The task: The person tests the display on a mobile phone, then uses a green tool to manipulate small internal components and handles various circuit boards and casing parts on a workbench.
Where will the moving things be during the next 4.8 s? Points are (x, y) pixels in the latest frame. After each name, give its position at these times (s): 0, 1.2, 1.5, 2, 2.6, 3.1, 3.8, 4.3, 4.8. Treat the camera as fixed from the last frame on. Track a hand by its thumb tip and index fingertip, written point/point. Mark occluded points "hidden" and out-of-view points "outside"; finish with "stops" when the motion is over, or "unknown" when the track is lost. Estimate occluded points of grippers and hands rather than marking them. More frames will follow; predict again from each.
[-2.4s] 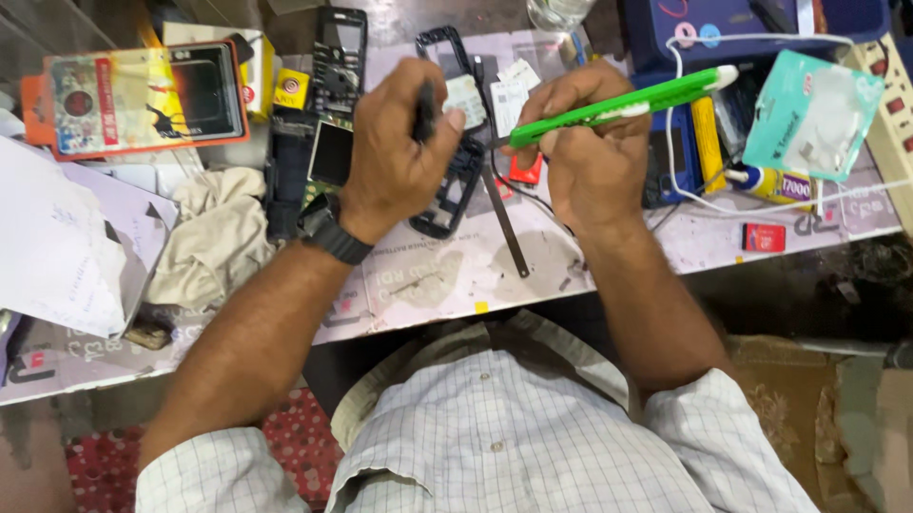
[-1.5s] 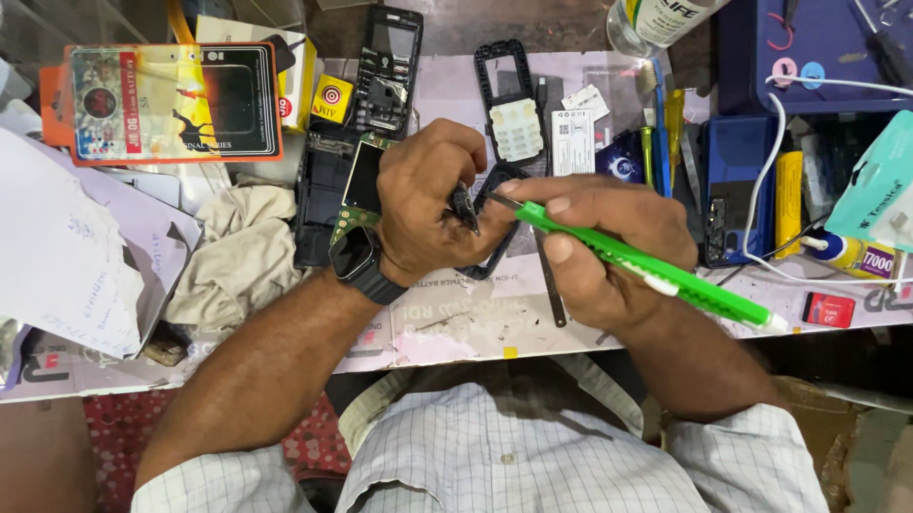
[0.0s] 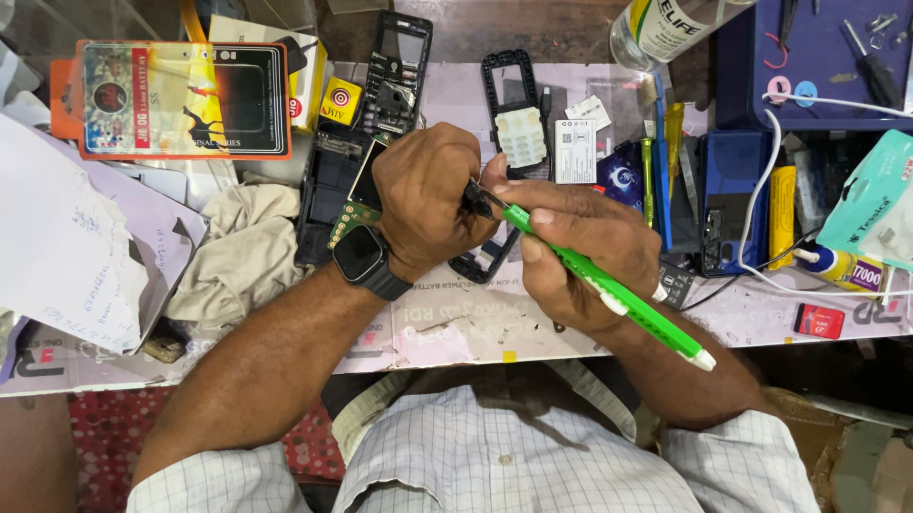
right hand: (527, 235)/(546, 214) (521, 220)/(539, 208) (517, 220)/(539, 206) (520, 221)/(544, 209) (519, 234)/(544, 215) (516, 225)/(538, 213) stops

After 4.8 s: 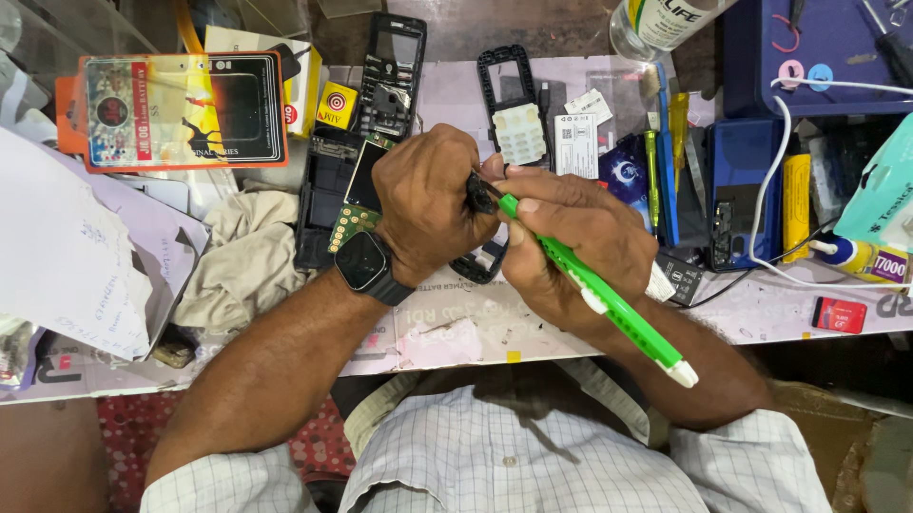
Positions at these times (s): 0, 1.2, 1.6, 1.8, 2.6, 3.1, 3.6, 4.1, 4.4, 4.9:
left hand: (504, 155)/(468, 171) (503, 162)/(470, 173) (502, 159)/(469, 171) (502, 159)/(468, 172) (503, 164)/(469, 177) (510, 168)/(470, 179) (510, 166)/(470, 177) (516, 170)/(470, 179) (513, 168)/(470, 175) (501, 159)/(468, 174)

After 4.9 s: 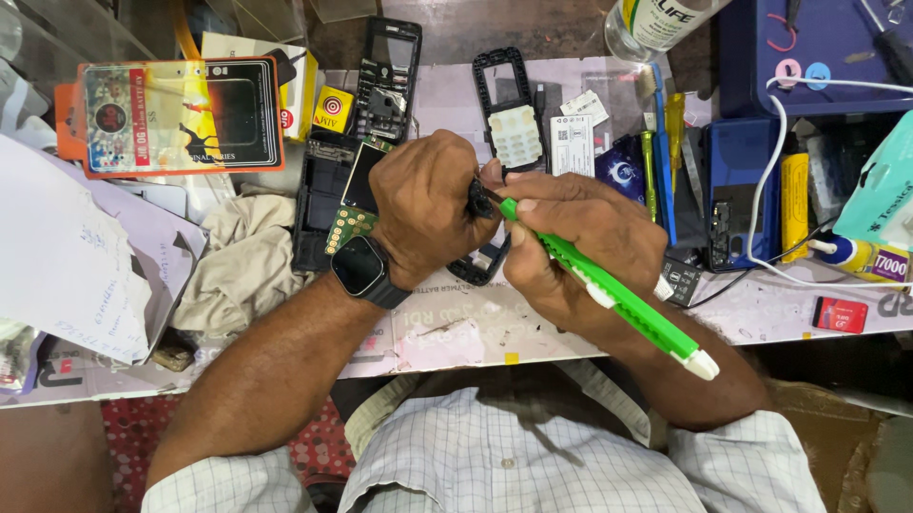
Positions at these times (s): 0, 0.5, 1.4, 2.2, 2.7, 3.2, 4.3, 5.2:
left hand: (499, 160)/(466, 174) (516, 175)/(467, 172) (502, 159)/(465, 170) (503, 159)/(463, 174) (499, 157)/(463, 172) stops

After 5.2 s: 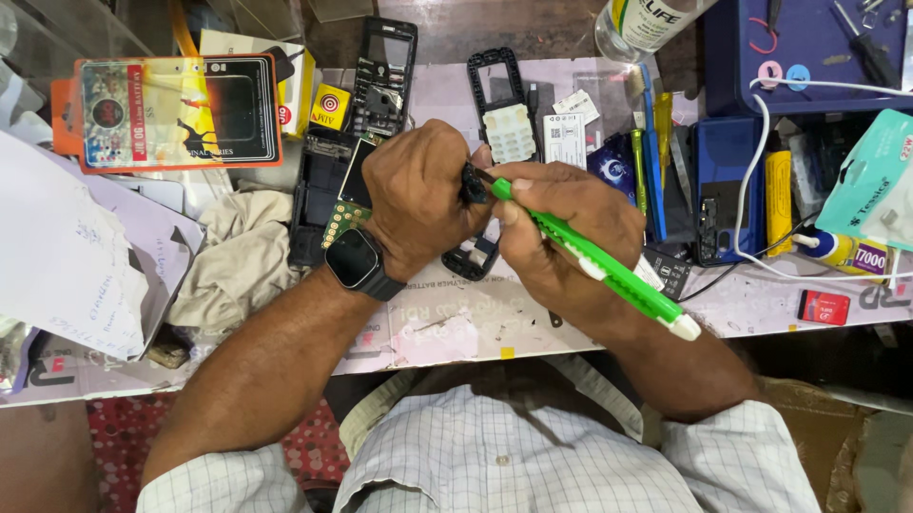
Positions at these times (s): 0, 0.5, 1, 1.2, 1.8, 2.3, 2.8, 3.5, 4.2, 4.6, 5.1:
green utility knife: (589, 256) (624, 270) (604, 267) (606, 267) (591, 268) (589, 258) (586, 257) (585, 255) (590, 246) (590, 246) (586, 258)
right hand: (502, 203)/(529, 190) (522, 211)/(554, 197) (511, 207)/(538, 199) (510, 210)/(538, 196) (502, 207)/(526, 196) (503, 201)/(529, 190) (503, 201)/(530, 187) (506, 200)/(531, 188) (508, 196)/(526, 182) (507, 197)/(524, 183) (507, 202)/(534, 188)

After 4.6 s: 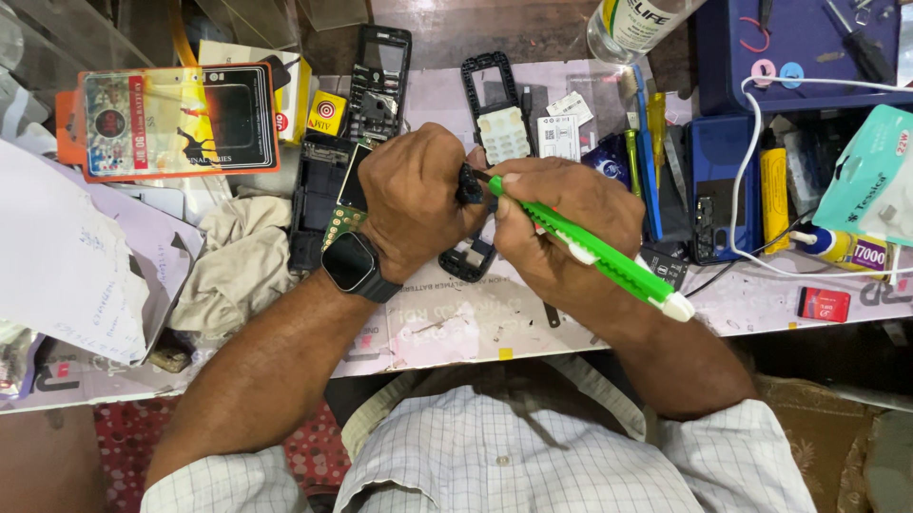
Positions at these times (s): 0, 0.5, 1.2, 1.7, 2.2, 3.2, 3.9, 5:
green utility knife: (585, 245) (581, 257) (741, 249) (487, 229) (424, 258) stops
small black phone body: (469, 185) (469, 185) (462, 189) (447, 198) (469, 214) (453, 201) (463, 218) (470, 225)
blue toothbrush: (646, 152) (646, 152) (646, 152) (646, 152) (646, 152) (646, 152) hidden (574, 237)
left hand: (482, 154)/(451, 168) (488, 153)/(448, 171) (476, 152)/(449, 166) (463, 165)/(450, 177) (480, 178)/(463, 190) (484, 163)/(457, 178) (496, 189)/(465, 195) (505, 221)/(485, 196)
right hand: (501, 197)/(516, 183) (501, 203)/(526, 188) (602, 224)/(632, 193) (469, 295)/(482, 258) (643, 240)/(648, 223) (689, 195)/(697, 186) (661, 101)/(673, 100) (546, 217)/(528, 212)

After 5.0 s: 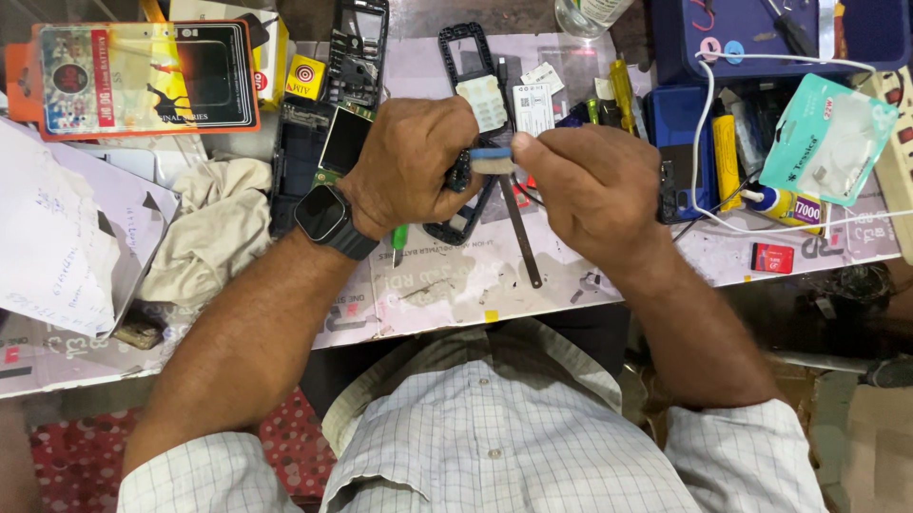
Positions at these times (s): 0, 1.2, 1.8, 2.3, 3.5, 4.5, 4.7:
blue toothbrush: (559, 161) (563, 158) (565, 157) (595, 155) (561, 163) (558, 171) (558, 174)
right hand: (530, 153)/(516, 140) (534, 151)/(531, 148) (535, 158)/(528, 159) (554, 149)/(560, 147) (525, 160)/(521, 156) (533, 150)/(525, 148) (533, 156)/(525, 153)

